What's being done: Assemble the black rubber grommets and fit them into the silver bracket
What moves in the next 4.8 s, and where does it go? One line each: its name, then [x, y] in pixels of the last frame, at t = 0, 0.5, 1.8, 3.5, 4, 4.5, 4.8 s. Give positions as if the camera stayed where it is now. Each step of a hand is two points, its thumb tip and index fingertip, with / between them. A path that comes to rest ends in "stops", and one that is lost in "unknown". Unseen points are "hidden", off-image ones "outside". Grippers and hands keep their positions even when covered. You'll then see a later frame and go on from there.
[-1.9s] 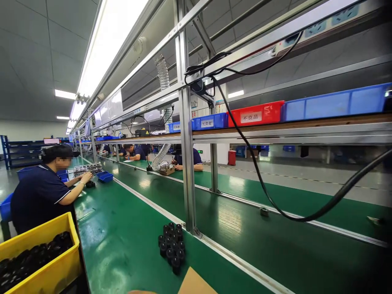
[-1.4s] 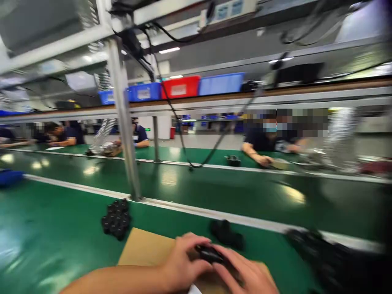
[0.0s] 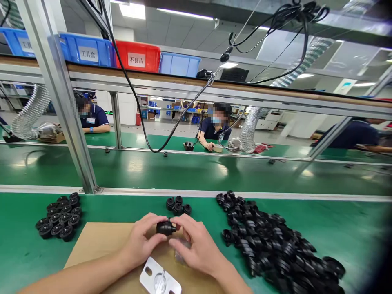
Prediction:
black rubber grommet assembly: [166, 228] [168, 231] [203, 209] hidden hidden [191, 206] [191, 206]
round black grommet cap: hidden hidden hidden hidden hidden [97, 190] [147, 217]
right hand: [174, 239]/[170, 224] [181, 226]/[173, 227] [202, 208]/[203, 206] unknown

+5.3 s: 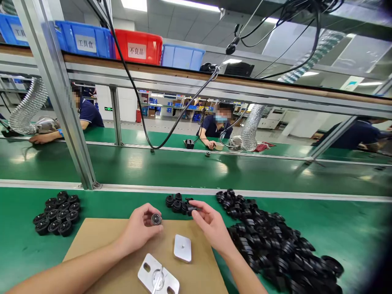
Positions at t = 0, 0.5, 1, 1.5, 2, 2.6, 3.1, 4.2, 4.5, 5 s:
round black grommet cap: [156, 219] [162, 228] [162, 227] [162, 226] [160, 227] [161, 228] [161, 227] [162, 230] stops
stepped black rubber grommet: [191, 210] [172, 224] [171, 225] [171, 226] [170, 227] [170, 228] [171, 228] [170, 230] stops
left hand: [162, 227]/[159, 218] [167, 241]/[168, 226] [166, 235]/[171, 220] [169, 234]/[170, 220] [168, 236]/[169, 221] [168, 239]/[169, 223] [166, 236]/[169, 224] [168, 242]/[170, 226] stops
right hand: [192, 211]/[188, 204] [176, 229]/[172, 221] [173, 232]/[169, 222] [174, 233]/[170, 224] [173, 236]/[169, 225] [174, 236]/[167, 227] [175, 238]/[167, 224] [172, 234]/[172, 237] [175, 238]/[171, 227] [180, 239]/[169, 224]

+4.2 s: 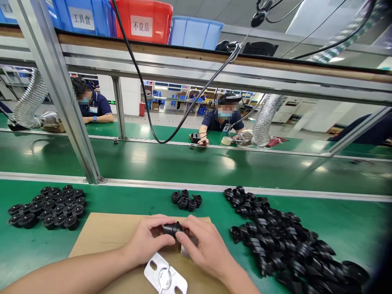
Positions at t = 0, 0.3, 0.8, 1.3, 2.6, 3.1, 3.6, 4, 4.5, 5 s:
round black grommet cap: [168, 229] [168, 228] [169, 230] [172, 226] [200, 208] stops
stepped black rubber grommet: [178, 229] [178, 230] [179, 231] [181, 228] [200, 203] stops
round black grommet cap: hidden hidden hidden hidden hidden hidden hidden [148, 206] [163, 220] [169, 233]
stepped black rubber grommet: hidden hidden hidden hidden hidden hidden hidden [229, 210] [235, 211] [213, 201]
left hand: [176, 241]/[177, 224] [174, 238]/[176, 222] [173, 239]/[176, 222] [170, 228]/[173, 213] [150, 220]/[153, 221] [89, 190]/[87, 185] unknown
right hand: [179, 233]/[180, 236] [182, 237]/[179, 226] [188, 239]/[176, 223] [182, 235]/[177, 224] unknown

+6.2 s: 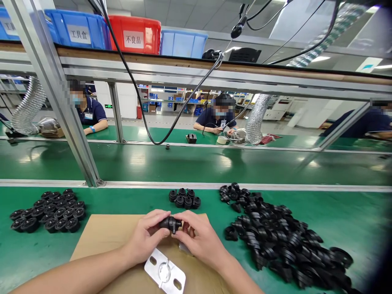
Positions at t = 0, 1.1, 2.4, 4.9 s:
round black grommet cap: [165, 223] [166, 226] [170, 221] [203, 202]
stepped black rubber grommet: [176, 225] [175, 228] [179, 221] [203, 198]
left hand: [169, 230]/[173, 215] [170, 233]/[174, 219] [166, 228]/[169, 210] [86, 198]/[90, 191]
right hand: [177, 231]/[172, 220] [179, 231]/[171, 224] [179, 229]/[177, 223] [224, 229]/[218, 216]

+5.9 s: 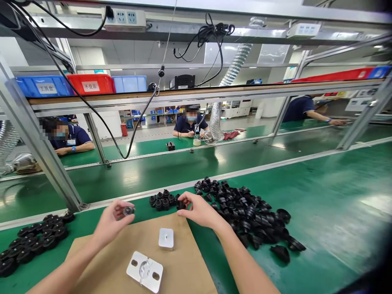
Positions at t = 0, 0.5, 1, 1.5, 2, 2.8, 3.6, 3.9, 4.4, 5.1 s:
round black grommet cap: [129, 212] [152, 221] [151, 219] [150, 221] [151, 222] [151, 223] [153, 218] [159, 214] [179, 204] [178, 203]
stepped black rubber grommet: [182, 205] [164, 212] [159, 216] [157, 218] [157, 219] [159, 221] [160, 216] [165, 212] [178, 200] [178, 199]
left hand: [132, 214]/[128, 210] [155, 227]/[155, 215] [153, 225]/[155, 212] [153, 224]/[156, 212] [154, 227]/[156, 215] [154, 227]/[157, 214] [150, 219]/[153, 207] [149, 222]/[152, 209] [149, 221]/[154, 216] [105, 205]/[104, 202]
right hand: [180, 214]/[179, 204] [166, 219]/[161, 209] [160, 222]/[157, 214] [158, 224]/[153, 217] [157, 223]/[155, 219] [160, 226]/[156, 219] [159, 223]/[157, 216] [165, 215]/[168, 215] [180, 203]/[182, 199] [193, 195]/[193, 195]

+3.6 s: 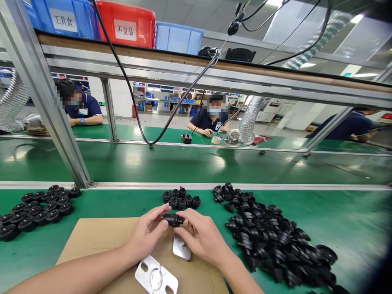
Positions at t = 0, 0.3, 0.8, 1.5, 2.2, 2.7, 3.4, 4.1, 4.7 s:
round black grommet cap: [169, 220] [177, 216] [196, 207] [195, 205] [195, 205] [195, 205] hidden hidden hidden
stepped black rubber grommet: [179, 220] [185, 217] [197, 203] [196, 201] [196, 201] [196, 201] hidden hidden hidden
round black grommet cap: hidden hidden hidden hidden hidden hidden [163, 232] [162, 221] [161, 221]
stepped black rubber grommet: hidden hidden hidden hidden [212, 206] [212, 205] [202, 202] [174, 221] [172, 222]
left hand: [167, 222]/[171, 207] [165, 223]/[170, 209] [165, 223]/[170, 217] [115, 190]/[115, 187] [80, 199]/[87, 193] unknown
right hand: [178, 229]/[174, 219] [185, 221]/[187, 220] [200, 207]/[200, 202] [212, 200]/[211, 199] [212, 198]/[213, 200] [207, 206]/[207, 203] [204, 200]/[202, 198] [175, 228]/[170, 217] [175, 229]/[169, 218]

